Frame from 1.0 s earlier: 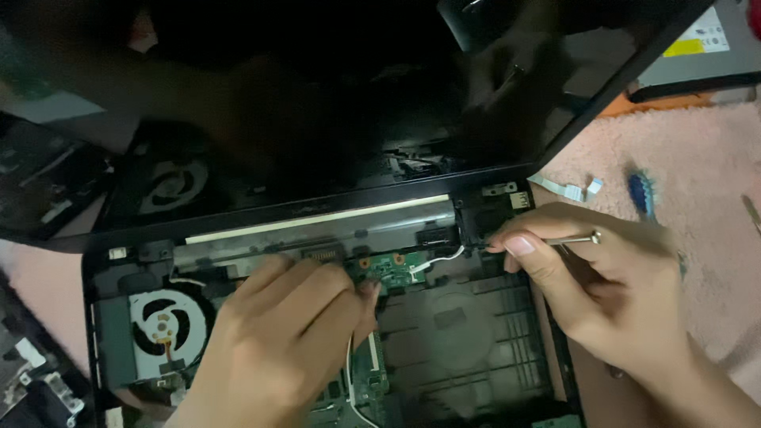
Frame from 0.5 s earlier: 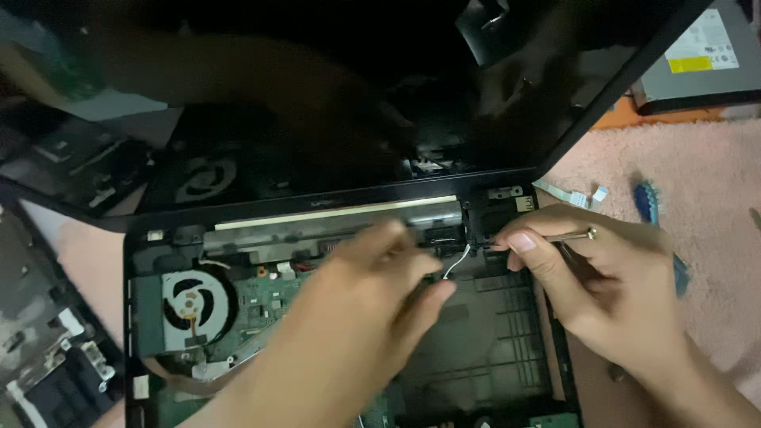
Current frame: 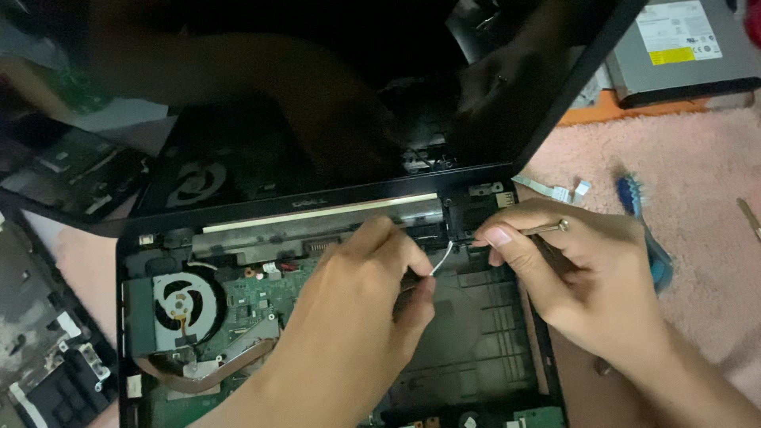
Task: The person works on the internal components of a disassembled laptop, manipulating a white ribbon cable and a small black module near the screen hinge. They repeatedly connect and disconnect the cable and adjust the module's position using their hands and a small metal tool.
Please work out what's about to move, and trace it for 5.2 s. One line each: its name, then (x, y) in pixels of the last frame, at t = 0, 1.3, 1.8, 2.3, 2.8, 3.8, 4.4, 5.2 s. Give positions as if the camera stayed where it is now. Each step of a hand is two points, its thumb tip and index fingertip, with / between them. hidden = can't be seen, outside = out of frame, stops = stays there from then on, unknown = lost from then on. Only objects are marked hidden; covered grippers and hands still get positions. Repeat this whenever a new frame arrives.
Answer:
small metal screwdriver: (523, 232) (517, 242) (507, 264) (514, 254) (513, 249) (490, 274) (495, 259) (501, 252)
thin white cable: (430, 275) (432, 255) (433, 255) (415, 261) (406, 292) (462, 308) (448, 310) (430, 283)
left hand: (423, 292)/(422, 280) (395, 270)/(362, 312) (402, 274)/(382, 316) (405, 284)/(400, 283) (406, 327)/(398, 332) (477, 331)/(469, 361) (459, 340)/(453, 364) (434, 334)/(431, 289)
right hand: (497, 230)/(484, 236) (486, 243)/(476, 241) (477, 263)/(466, 248) (485, 253)/(477, 246) (484, 251)/(473, 243) (462, 270)/(449, 267) (467, 252)/(455, 252) (473, 250)/(462, 247)

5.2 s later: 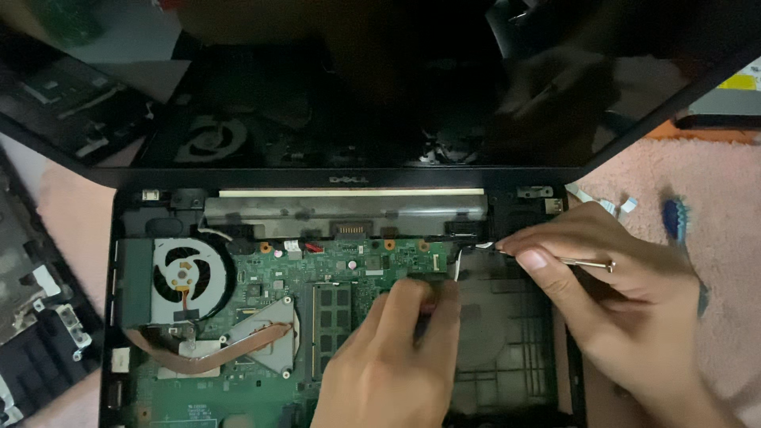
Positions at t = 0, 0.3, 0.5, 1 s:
left hand: (454, 334)/(455, 287) (446, 296)/(430, 312) (434, 297)/(442, 300) (441, 298)/(439, 317)

